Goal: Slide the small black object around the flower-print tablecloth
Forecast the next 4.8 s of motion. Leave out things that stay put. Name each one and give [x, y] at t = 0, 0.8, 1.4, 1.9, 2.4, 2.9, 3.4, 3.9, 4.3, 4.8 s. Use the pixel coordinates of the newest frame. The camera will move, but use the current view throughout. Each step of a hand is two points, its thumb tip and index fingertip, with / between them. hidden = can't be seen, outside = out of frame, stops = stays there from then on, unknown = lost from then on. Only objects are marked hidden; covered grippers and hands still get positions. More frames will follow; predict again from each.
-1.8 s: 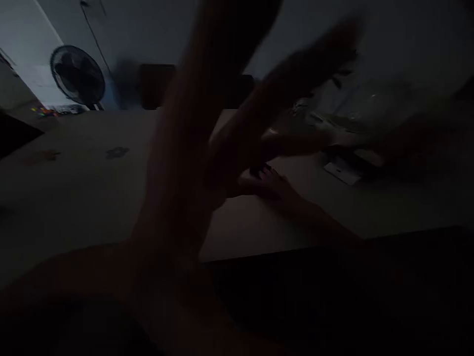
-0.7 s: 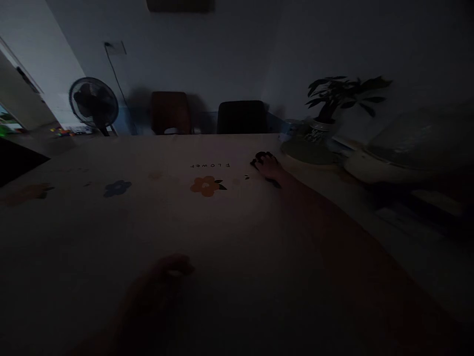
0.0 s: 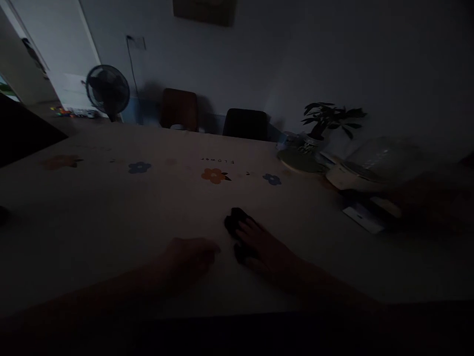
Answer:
small black cloth: [241, 232] [225, 164] [222, 165] [211, 221] [179, 201] [167, 161] [189, 163] [184, 174] [179, 184] [172, 199]
left hand: [206, 251]/[217, 250] [198, 261]/[204, 266] [204, 245]/[202, 258] [199, 215]/[198, 229] [201, 228]/[197, 245] [198, 232]/[199, 243] [197, 222]/[198, 233] [196, 219]/[196, 227] [197, 220]/[198, 229] [190, 219]/[191, 226]
right hand: [243, 260]/[232, 232] [216, 163]/[220, 158] [214, 168]/[218, 162] [208, 244]/[203, 219] [174, 215]/[170, 200] [154, 164]/[161, 158] [181, 164]/[186, 161] unknown

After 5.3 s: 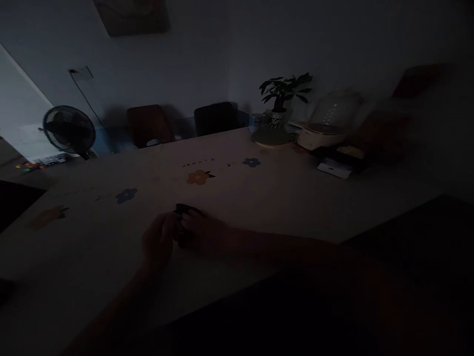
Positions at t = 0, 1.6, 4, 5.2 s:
small black cloth: [187, 225] hidden [142, 174] [216, 181]
right hand: [184, 242]/[178, 224] [192, 258]/[186, 257] unknown

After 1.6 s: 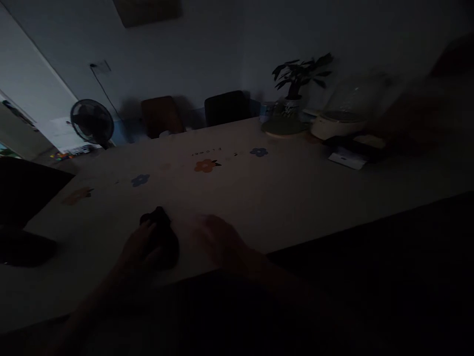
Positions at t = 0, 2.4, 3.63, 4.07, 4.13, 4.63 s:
small black cloth: hidden [155, 162] [223, 170] [124, 181] [125, 182] [170, 201]

